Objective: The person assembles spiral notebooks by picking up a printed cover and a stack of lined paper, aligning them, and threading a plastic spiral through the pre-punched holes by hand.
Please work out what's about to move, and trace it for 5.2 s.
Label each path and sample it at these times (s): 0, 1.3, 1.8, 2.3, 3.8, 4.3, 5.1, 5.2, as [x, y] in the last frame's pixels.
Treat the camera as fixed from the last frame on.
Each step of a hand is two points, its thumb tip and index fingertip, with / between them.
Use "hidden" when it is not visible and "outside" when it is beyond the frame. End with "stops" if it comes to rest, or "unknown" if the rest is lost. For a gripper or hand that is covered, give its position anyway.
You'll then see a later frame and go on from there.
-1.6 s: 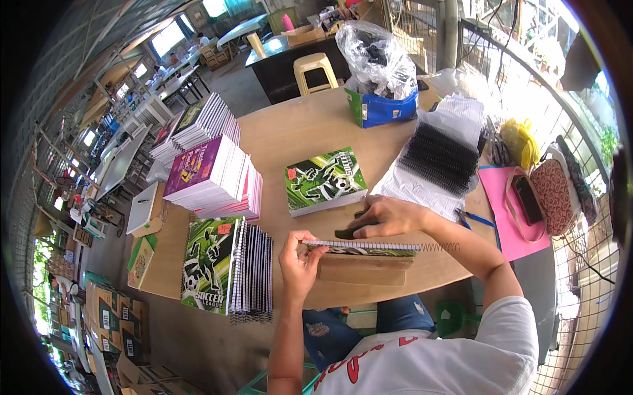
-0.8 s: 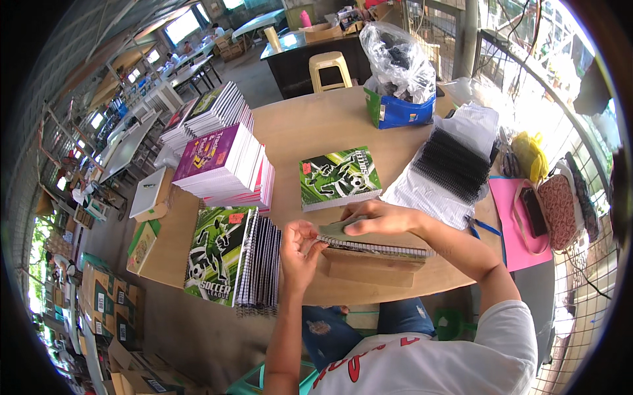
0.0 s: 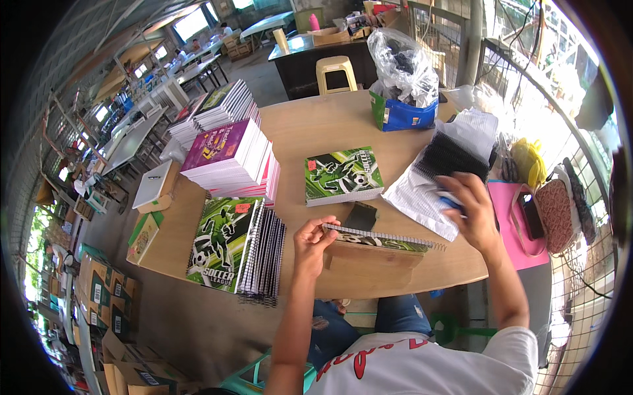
green soccer notebook: [378, 242] [217, 227] [226, 246] [224, 239] stops
green soccer notebook: [342, 173] [342, 173] [342, 173] [338, 173] [351, 230] [365, 240] [364, 249] [364, 250]
blue-handled pliers: [451, 201] [472, 222] [472, 229] [477, 231] stops
slotted wooden stand: [371, 264] [371, 264] [371, 264] [373, 246] [376, 253] stops
black spiral coil: [384, 236] [247, 230] [252, 248] stops
left hand: [338, 232]/[331, 217] [235, 153]/[234, 157] [253, 194]/[251, 178] [366, 172]/[380, 166] [325, 244]/[302, 226] [387, 245]/[359, 217] [405, 250]/[412, 246] [403, 252]/[412, 250]
right hand: [442, 214]/[443, 187] [473, 227]/[475, 213] [467, 238]/[475, 220] [403, 252]/[402, 229] [387, 231]/[390, 223] [397, 247]/[399, 226] [430, 238]/[424, 229] [430, 244]/[425, 237]

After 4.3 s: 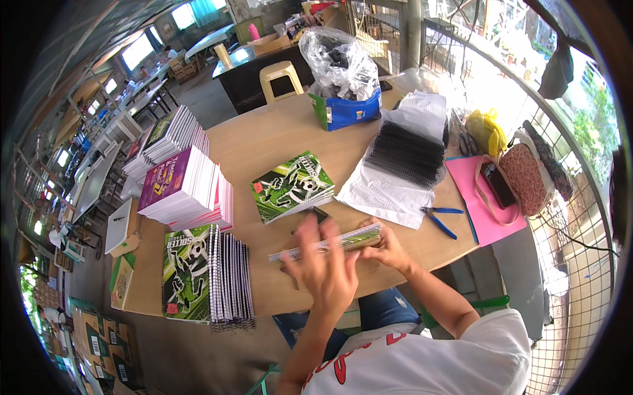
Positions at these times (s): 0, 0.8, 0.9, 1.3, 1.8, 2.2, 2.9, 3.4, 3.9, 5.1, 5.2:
green soccer notebook: [326, 246] [327, 255] [328, 256] [327, 254] [322, 248] [321, 250] [322, 250] [323, 249] [335, 248] [345, 246] [342, 249]
dark rubber pad: [318, 215] [318, 215] [318, 215] [318, 215] [318, 215] [318, 215] [318, 215] [313, 226] [383, 219] [386, 213] [365, 229]
black spiral coil: hidden [416, 229] [416, 231] [417, 233] [420, 232] [414, 233] [408, 226] [407, 216] [422, 237] [402, 232] [396, 238]
left hand: [346, 249]/[311, 227] [368, 249]/[373, 245] [367, 252]/[374, 248] [369, 249]/[373, 247] [371, 237]/[367, 233] [368, 239]/[365, 235] [373, 238]/[368, 233] [384, 237]/[374, 230] [364, 247]/[349, 244] [352, 245]/[322, 231] [340, 246]/[304, 239]
right hand: [360, 247]/[359, 225] [392, 232]/[384, 226] [393, 239]/[386, 234] [392, 244]/[386, 239] [389, 239]/[383, 228] [381, 242]/[378, 229] [376, 255]/[379, 225] [325, 227]/[321, 211] [384, 216]/[373, 218] [385, 221]/[372, 223] [375, 225]/[370, 220]

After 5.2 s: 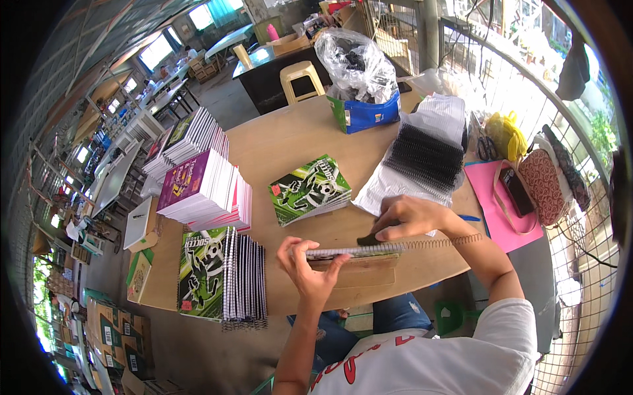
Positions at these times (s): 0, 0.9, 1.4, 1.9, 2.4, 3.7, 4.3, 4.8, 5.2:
green soccer notebook: [354, 256] [356, 254] [356, 256] [352, 254] [354, 253] [344, 254] [192, 266] [202, 271] [202, 271]
dark rubber pad: [374, 238] [346, 240] [332, 238] [328, 234] [333, 231] hidden [338, 229] stops
blue-handled pliers: [467, 218] [467, 218] [467, 218] [467, 218] [467, 218] [310, 245] [459, 209] [453, 221] [459, 215]
slotted wooden stand: [356, 273] [356, 273] [356, 273] [356, 273] [356, 273] [356, 273] [356, 273] [356, 273] [342, 261]
black spiral coil: [408, 246] [387, 243] [372, 248] [363, 248] [359, 248] [344, 251] [161, 267] [179, 268] [179, 268]
left hand: [352, 253]/[316, 245] [352, 256]/[317, 248] [351, 258]/[308, 241] [316, 258]/[289, 243] [309, 256]/[287, 244] [313, 248]/[286, 230] [156, 257]/[151, 241] [187, 268]/[174, 252] [330, 191]/[347, 177]
right hand: [386, 233]/[384, 226] [357, 237]/[358, 231] [340, 238]/[341, 238] [327, 228]/[330, 234] [342, 244]/[336, 230] [339, 243]/[330, 231] [461, 212]/[463, 202] [443, 233]/[447, 208] [380, 258]/[373, 239]

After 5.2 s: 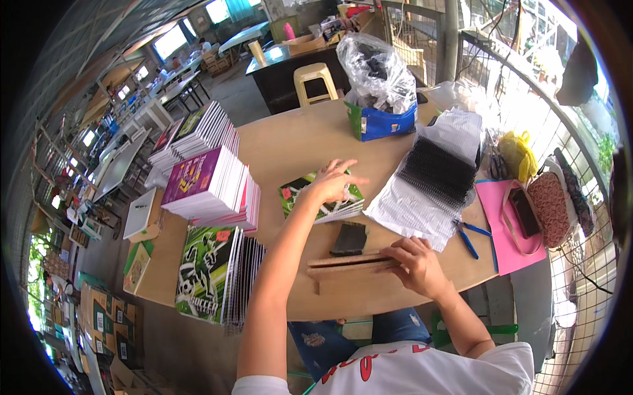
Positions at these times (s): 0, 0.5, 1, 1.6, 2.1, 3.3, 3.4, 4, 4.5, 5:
green soccer notebook: [320, 195] [337, 197] [291, 257] [359, 262] [348, 267] stops
slotted wooden stand: [354, 273] [360, 288] stops
left hand: [342, 199]/[361, 186] [323, 177]/[311, 166] [270, 257]/[245, 240] [315, 276]/[312, 254] [330, 290]/[297, 268] [393, 266]/[400, 253] [394, 265]/[399, 254] [393, 264]/[394, 259] [401, 266]/[398, 256] [408, 264]/[402, 259]
right hand: [390, 271]/[385, 252] [386, 237]/[410, 191] [330, 252]/[331, 245] [405, 273]/[391, 235] [420, 184]/[424, 184] [416, 262]/[410, 256] [416, 261]/[410, 254] [405, 266]/[407, 255] [413, 273]/[417, 264] [358, 240]/[350, 232]

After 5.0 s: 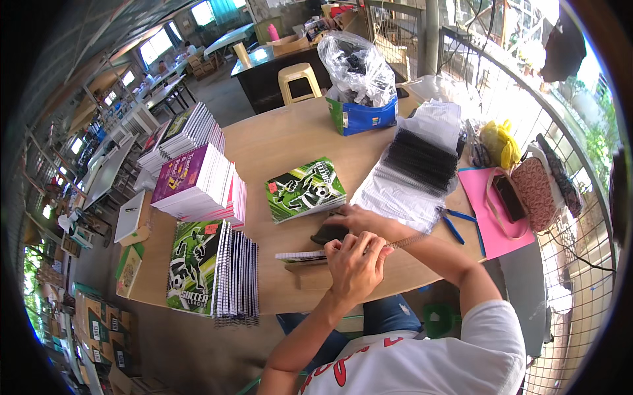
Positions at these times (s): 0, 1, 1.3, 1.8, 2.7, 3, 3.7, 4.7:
green soccer notebook: [329, 255] [333, 257] [332, 258] [349, 256] [360, 255] [360, 256] [358, 254] [355, 257]
dark rubber pad: [330, 233] [386, 225] [372, 240] [367, 235] [354, 232] [351, 231] [339, 235] [341, 242]
black spiral coil: [408, 238] [409, 246] [403, 251] [399, 247] [390, 247] [384, 247] [378, 249] [379, 256]
left hand: [388, 248]/[382, 245] [370, 259]/[348, 233] [370, 258]/[345, 230] [351, 258]/[318, 252] [355, 255]/[321, 243] [356, 255]/[320, 241] [316, 253]/[307, 247] [318, 253]/[311, 246]
right hand: [340, 231]/[332, 224] [390, 232]/[380, 227] [378, 239]/[368, 233] [381, 241]/[374, 229] [366, 238]/[361, 229] [358, 243]/[354, 235] [353, 236]/[346, 236] [357, 234]/[343, 242]

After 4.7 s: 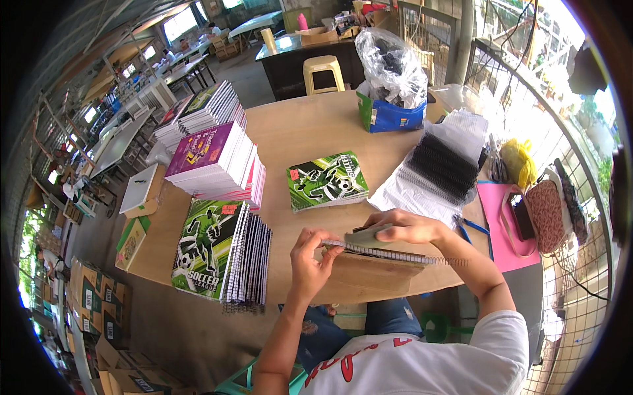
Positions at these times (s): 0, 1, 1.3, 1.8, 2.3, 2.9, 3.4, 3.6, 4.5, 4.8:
green soccer notebook: [377, 255] [377, 253] [379, 254] [381, 253] [381, 255] [382, 251] [188, 251] [203, 244] [209, 249] [207, 251]
dark rubber pad: [368, 237] [349, 227] stops
blue-handled pliers: [469, 226] [469, 226] [469, 226] [467, 214] [337, 220] [477, 204] [457, 231] [455, 233] [460, 238] [460, 238]
black spiral coil: [400, 256] [389, 250] [388, 252] [389, 249] [389, 251] [387, 244] [219, 253] [231, 252] stops
left hand: [339, 246]/[333, 238] [333, 245]/[310, 214] [337, 249]/[320, 227] [339, 243]/[330, 226] [341, 242]/[322, 216] [362, 244]/[346, 223] [207, 161]/[202, 169] [233, 183]/[228, 183] [239, 196]/[238, 198] [242, 199]/[241, 195]
right hand: [385, 231]/[366, 237] [355, 228]/[349, 230] [384, 233]/[379, 210] [457, 218]/[458, 199] [354, 233]/[343, 228] [473, 211]/[477, 197] [458, 239]/[464, 225] [456, 239]/[463, 225] [402, 279]/[411, 248] [401, 271]/[406, 247]

